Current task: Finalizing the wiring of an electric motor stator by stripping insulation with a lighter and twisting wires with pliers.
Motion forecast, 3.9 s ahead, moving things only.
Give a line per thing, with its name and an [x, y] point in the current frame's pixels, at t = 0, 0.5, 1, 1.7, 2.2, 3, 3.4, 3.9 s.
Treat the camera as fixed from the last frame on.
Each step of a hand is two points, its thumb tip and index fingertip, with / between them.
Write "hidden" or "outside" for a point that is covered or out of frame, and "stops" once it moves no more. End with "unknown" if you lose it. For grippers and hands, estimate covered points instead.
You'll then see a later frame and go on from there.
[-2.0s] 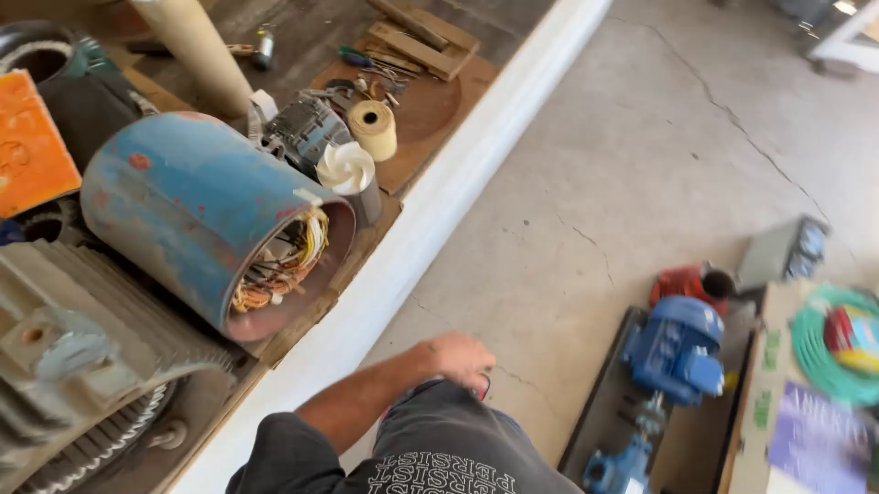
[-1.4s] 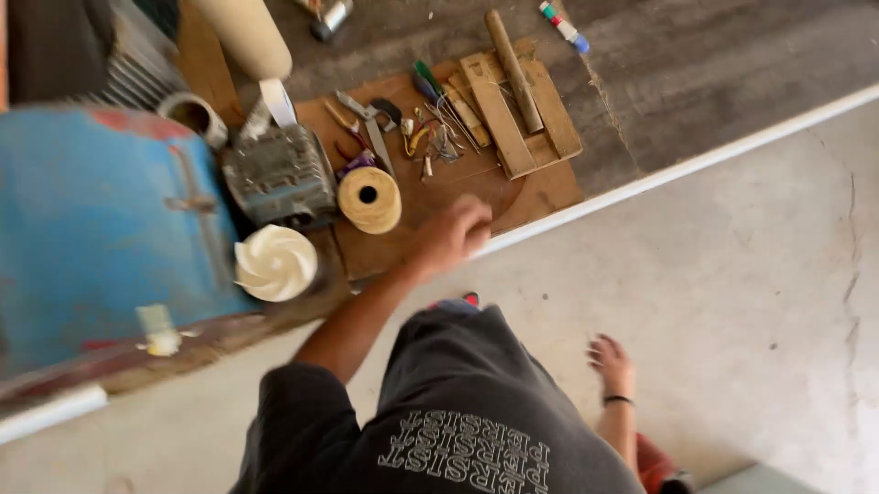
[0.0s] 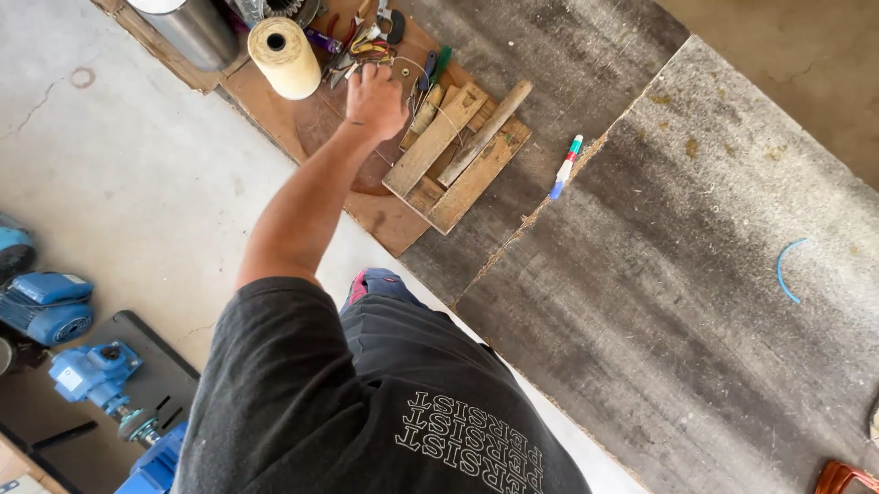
needle-nose pliers: [353, 33] [337, 0] outside [72, 225] outside outside outside outside
left hand: [405, 104]/[390, 97] [351, 33]/[353, 40] outside [47, 211]/[62, 206] outside outside outside outside

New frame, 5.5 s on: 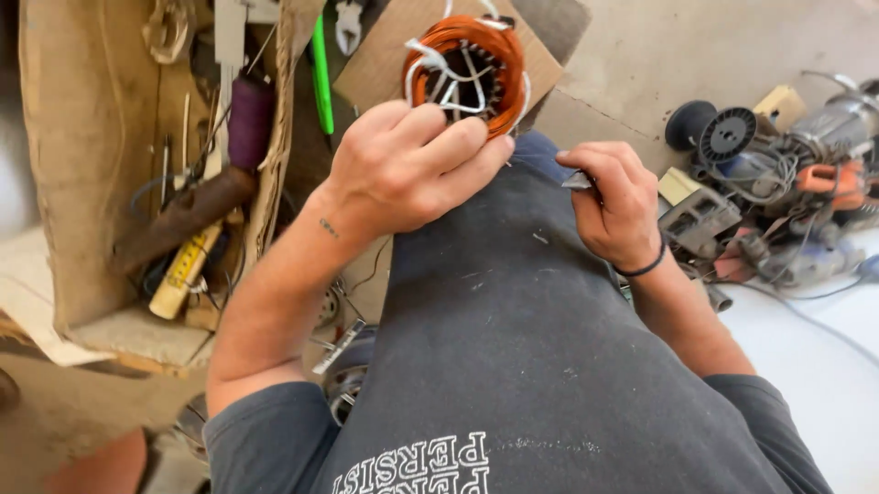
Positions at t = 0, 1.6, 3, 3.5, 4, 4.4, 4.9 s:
needle-nose pliers: [580, 180] [538, 132] [570, 140] [578, 117] [581, 110] [590, 111] [525, 173]
left hand: [504, 135]/[502, 139] [490, 157]/[499, 149] [482, 143]/[503, 143] [484, 137]/[499, 145] [479, 131]/[496, 142] [481, 134]/[501, 140] [493, 145]/[510, 138]
right hand: [586, 170]/[566, 153] [563, 95]/[549, 57] [578, 163]/[546, 146] [609, 125]/[561, 111] [614, 108]/[574, 92] [618, 109]/[619, 75] [523, 202]/[511, 218]

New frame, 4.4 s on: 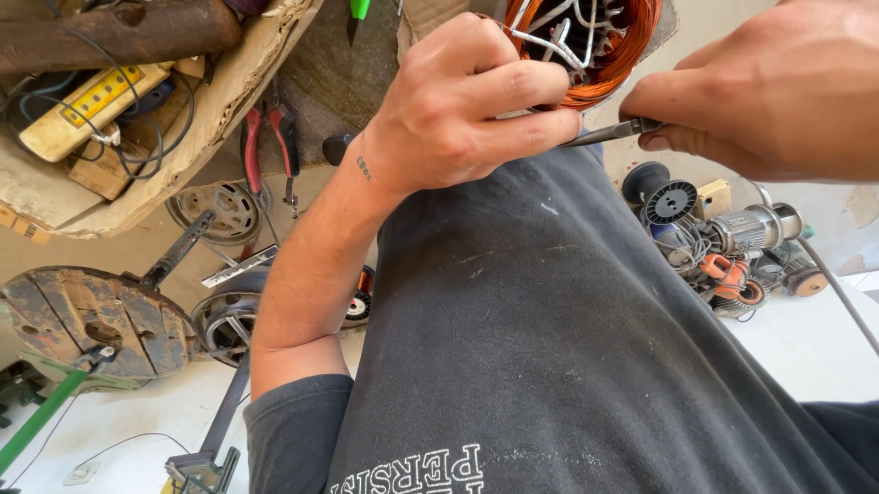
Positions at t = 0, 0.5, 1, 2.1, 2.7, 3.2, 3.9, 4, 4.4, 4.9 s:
needle-nose pliers: [625, 129] [551, 166] [538, 200] [627, 135] [565, 165] [554, 202] [633, 127] [632, 125] [631, 134] [547, 154]
left hand: [566, 99]/[573, 117] [562, 118]/[576, 119] [553, 116]/[572, 121] [570, 101]/[567, 113] [543, 117]/[575, 113] [559, 101]/[574, 114] [548, 113]/[568, 116] [547, 114]/[568, 116] [553, 116]/[576, 111] [556, 124]/[578, 109]
right hand: [653, 139]/[667, 106] [546, 193]/[516, 204] [539, 220]/[489, 231] [745, 105]/[717, 112] [551, 187]/[535, 191] [548, 219]/[513, 220] [739, 91]/[727, 94] [739, 89]/[735, 95] [639, 145]/[652, 127] [543, 185]/[510, 203]

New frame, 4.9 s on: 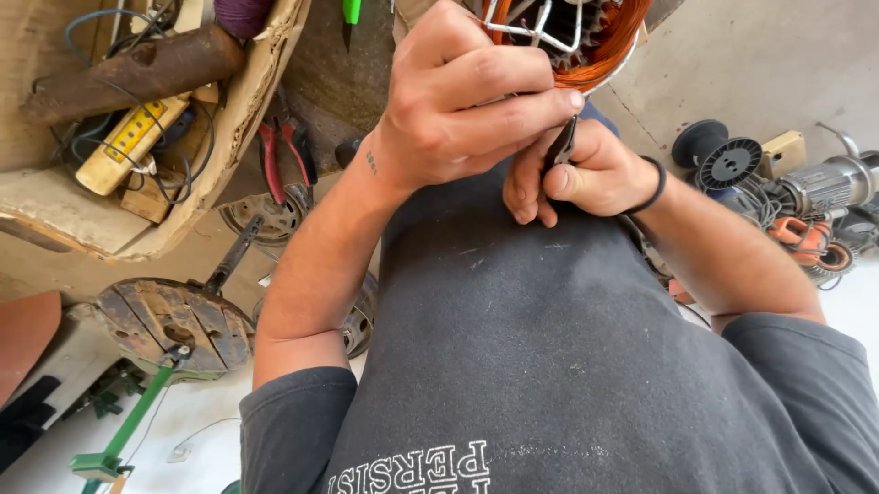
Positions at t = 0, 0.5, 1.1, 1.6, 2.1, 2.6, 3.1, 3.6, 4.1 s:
needle-nose pliers: [560, 145] [677, 125] [678, 27] outside outside outside outside hidden hidden
left hand: [552, 124]/[580, 102] [551, 120]/[583, 115] [572, 146]/[569, 155] [497, 180]/[496, 199] [573, 137]/[598, 157] [551, 158]/[558, 188] [340, 181]/[305, 172] [449, 169]/[437, 147] [499, 111]/[488, 109]
right hand: [554, 183]/[525, 200] [652, 160]/[613, 170] [652, 52]/[625, 44] outside outside outside outside outside outside

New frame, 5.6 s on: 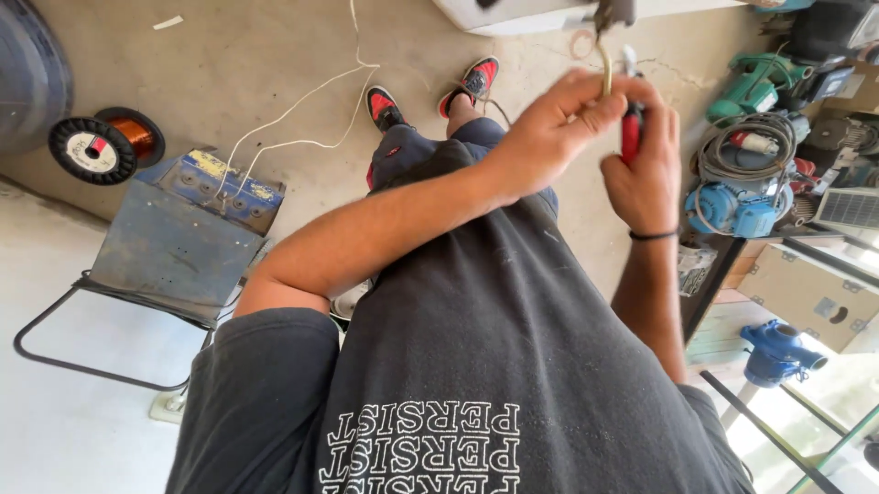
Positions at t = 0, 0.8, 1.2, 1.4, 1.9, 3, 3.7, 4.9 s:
red and black handled diagonal cutters: [632, 117] [468, 102] [461, 90] [461, 70] [462, 54] [527, 44] [747, 90] outside
black carbon electrode on twisted cable: [613, 12] [448, 41] [409, 64] [421, 14] [402, 26] outside outside outside
left hand: [622, 106]/[649, 93] [571, 13]/outside outside outside outside [771, 34]/outside [737, 250]/[721, 155] outside
right hand: [621, 163]/[629, 91] [496, 138]/[501, 95] [477, 134]/[474, 84] [522, 148]/[521, 101] [492, 118]/[488, 55] [506, 82]/[524, 19] [667, 111]/[734, 60] outside

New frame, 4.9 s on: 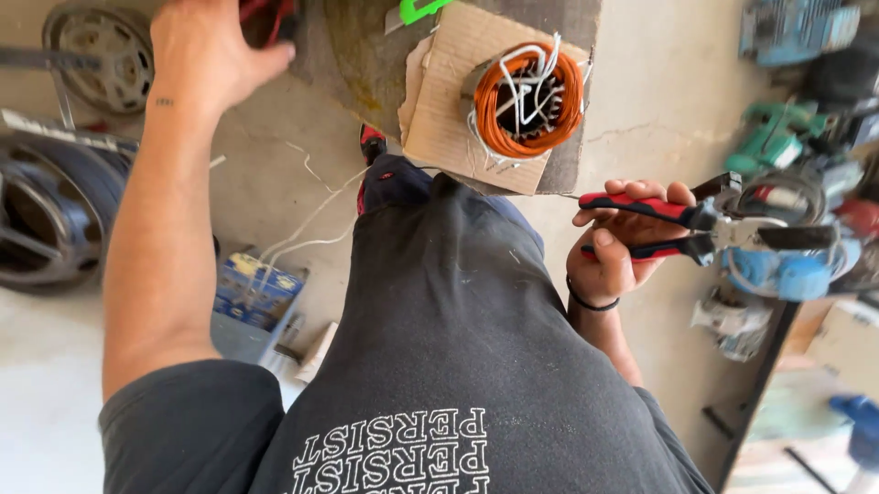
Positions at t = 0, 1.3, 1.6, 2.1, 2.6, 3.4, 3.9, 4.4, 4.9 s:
red and black handled diagonal cutters: [680, 231] [608, 286] [596, 286] [587, 287] [565, 280] [522, 272] [509, 266] [501, 238] [506, 235]
black carbon electrode on twisted cable: [797, 237] [684, 312] [671, 310] [658, 310] [624, 292] [547, 252] [527, 235] [492, 206] [504, 201]
worn red-handled pliers with attached wire: [268, 19] [399, 160] [429, 162] [445, 153] [449, 154] [444, 160] stops
left hand: [289, 56]/[244, 1] [367, 189]/[358, 194] [397, 188]/[388, 189] [418, 181]/[396, 178] [431, 177]/[431, 154] [415, 183]/[425, 196] [419, 189]/[439, 176] stops
right hand: [607, 235]/[676, 191] [551, 272]/[609, 253] [536, 273]/[601, 251] [524, 272]/[590, 254] [512, 264]/[572, 246] [490, 250]/[541, 230] [492, 251]/[523, 242] [498, 226]/[537, 221] [501, 231]/[542, 219]

